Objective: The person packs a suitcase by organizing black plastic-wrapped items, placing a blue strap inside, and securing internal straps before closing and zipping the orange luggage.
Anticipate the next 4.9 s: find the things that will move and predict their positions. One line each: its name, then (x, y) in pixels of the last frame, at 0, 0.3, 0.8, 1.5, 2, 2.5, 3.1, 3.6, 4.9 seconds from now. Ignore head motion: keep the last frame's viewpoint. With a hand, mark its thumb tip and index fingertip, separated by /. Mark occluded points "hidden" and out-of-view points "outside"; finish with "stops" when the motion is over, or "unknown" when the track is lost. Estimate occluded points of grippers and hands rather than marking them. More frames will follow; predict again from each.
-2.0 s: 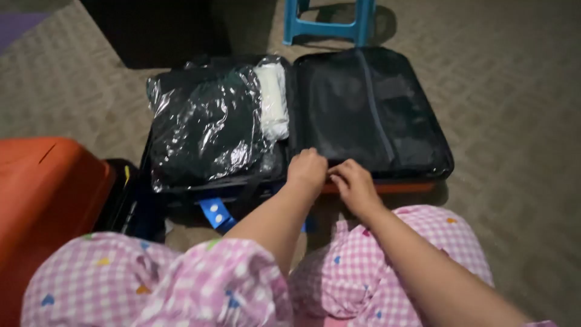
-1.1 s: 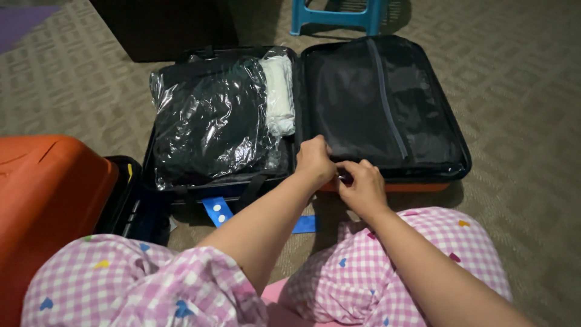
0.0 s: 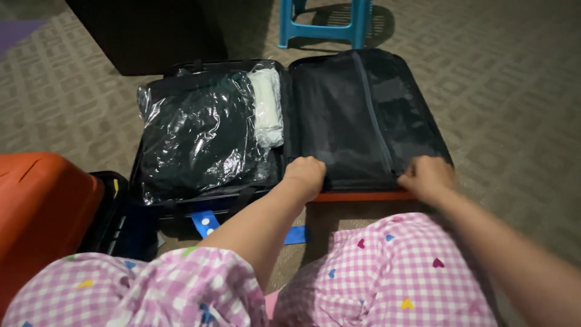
left hand: (311, 180)/(315, 177) (312, 178)/(316, 175) (403, 191)/(415, 172) (432, 197)/(436, 183) (426, 140)/(431, 124) (429, 125)/(425, 100) (430, 118)/(425, 95) (418, 107)/(410, 84) (399, 103)/(397, 68)
right hand: (400, 180)/(410, 179) (444, 177)/(456, 175) (452, 176)/(456, 171) (446, 148)/(452, 145) (428, 107)/(433, 104) (418, 79)/(422, 76) (405, 52)/(410, 48) (404, 57)/(408, 52) (338, 51)/(342, 48)

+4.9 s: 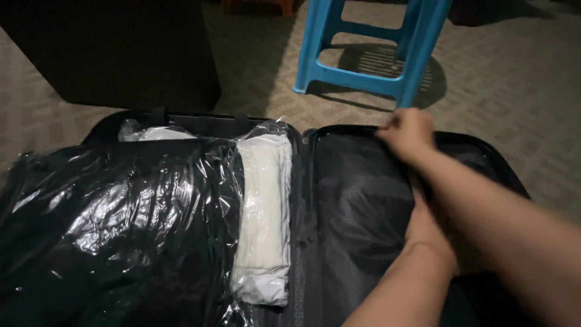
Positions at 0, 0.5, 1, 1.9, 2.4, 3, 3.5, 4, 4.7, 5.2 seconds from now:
plastic-wrapped pack of black and white clothes: (150, 232) (150, 232) (150, 232) (169, 252) (173, 263) (205, 246) (166, 267) (193, 262) (171, 280) (148, 280)
left hand: (489, 253)/(489, 192) (506, 240)/(494, 201) (431, 319)/(450, 274) (65, 305)/outside (62, 301)/(25, 278) (31, 259)/(57, 283) outside (91, 319)/(36, 250) outside/(57, 253) (106, 298)/(83, 206)
right hand: (381, 133)/(388, 129) (334, 138)/(338, 128) (315, 197)/(322, 167) (190, 270)/(230, 256) (166, 291)/(206, 280) (226, 182)/(229, 168) (185, 233)/(195, 192) (216, 270)/(256, 197) (230, 270)/(244, 215) (145, 308)/(175, 231)

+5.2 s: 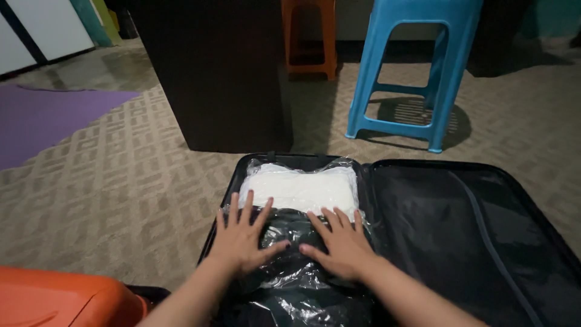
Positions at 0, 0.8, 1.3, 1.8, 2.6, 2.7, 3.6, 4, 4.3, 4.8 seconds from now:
plastic-wrapped pack of black and white clothes: (292, 245) (294, 237) (292, 243) (291, 269) stops
left hand: (287, 244)/(271, 194) (287, 260)/(268, 215) (282, 260)/(267, 218) outside/(263, 299) outside outside outside outside outside outside
right hand: (305, 253)/(312, 212) (304, 256)/(313, 213) (308, 260)/(316, 217) outside/(308, 324) outside outside outside outside outside outside

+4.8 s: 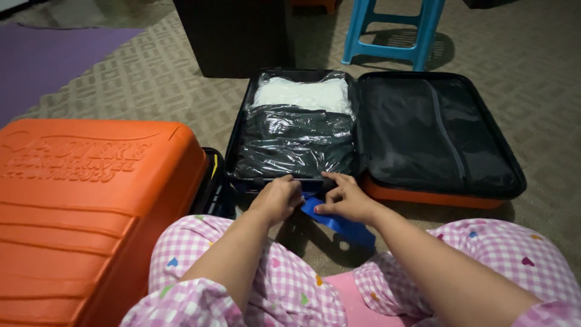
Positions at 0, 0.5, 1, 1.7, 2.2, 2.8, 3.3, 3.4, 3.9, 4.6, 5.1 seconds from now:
blue strap with white snaps: (332, 221) (319, 228) (316, 249) (309, 244) (312, 243) (311, 260) (324, 241) (328, 242) (327, 222) (295, 164) (286, 165)
left hand: (301, 206)/(299, 192) (288, 190)/(284, 187) (266, 179)/(266, 180) (282, 188)/(284, 177) (285, 226)/(287, 213) (293, 219)/(292, 210) (309, 221)/(315, 207) (309, 221)/(313, 210) (303, 184)/(289, 183) (246, 152)/(231, 146) (247, 157)/(226, 143)
right hand: (318, 213)/(331, 213) (308, 212)/(318, 213) (313, 236)/(301, 207) (313, 238)/(317, 228) (321, 257)/(316, 245) (311, 260)/(301, 255) (323, 203)/(309, 224) (319, 216)/(312, 222) (316, 209)/(313, 197) (340, 162)/(338, 160) (328, 161)/(327, 153)

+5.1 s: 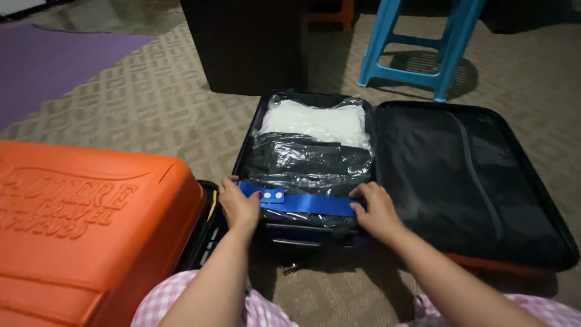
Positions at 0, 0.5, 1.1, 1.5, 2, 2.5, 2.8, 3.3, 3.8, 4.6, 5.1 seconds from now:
blue strap with white snaps: (300, 202) (314, 196) (401, 185) (402, 180) (404, 172) (404, 172) (404, 172) (404, 172) (404, 172) (443, 179) (443, 191)
left hand: (258, 194)/(235, 178) (268, 181)/(243, 164) (376, 154)/(360, 133) (401, 127)/(381, 112) (469, 204)/(489, 188) (490, 243)/(507, 243) (499, 236)/(515, 229) (491, 185)/(487, 176) (468, 154)/(469, 142) (450, 158)/(464, 136) (454, 144)/(461, 135)
right hand: (352, 206)/(352, 197) (376, 191)/(381, 180) (477, 186)/(485, 180) (494, 188)/(493, 182) (481, 235)/(489, 222) (500, 210)/(494, 201) (505, 216)/(498, 209) (501, 209)/(506, 197) (490, 192)/(487, 180) (504, 168)/(504, 160) (485, 171)/(481, 171)

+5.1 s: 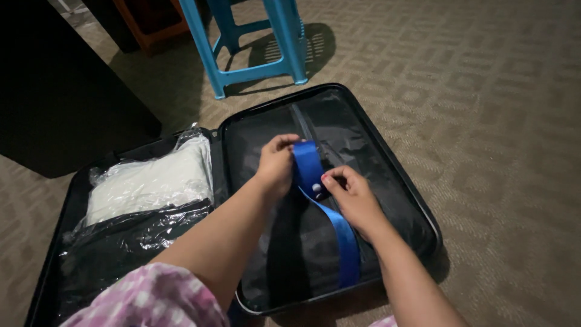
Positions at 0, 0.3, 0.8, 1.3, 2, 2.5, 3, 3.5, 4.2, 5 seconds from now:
blue strap with white snaps: (318, 198) (313, 202) (317, 202) (324, 198) (311, 160) (319, 174) (325, 180) (325, 234) (289, 171) (290, 181)
left hand: (297, 150)/(299, 137) (291, 145)/(291, 134) (295, 140)/(300, 133) (310, 187)/(295, 163) (310, 194)/(307, 198) (296, 222)/(308, 202) (292, 226)/(314, 201) (299, 209)/(318, 195) (316, 204)/(293, 173) (282, 193)/(262, 170)
right hand: (325, 179)/(324, 177) (322, 182)/(320, 180) (319, 182)/(330, 172) (324, 184)/(322, 172) (325, 195)/(321, 181) (351, 183)/(340, 173) (330, 190)/(336, 167) (326, 211)/(314, 199) (319, 199)/(315, 188) (293, 184)/(291, 169)

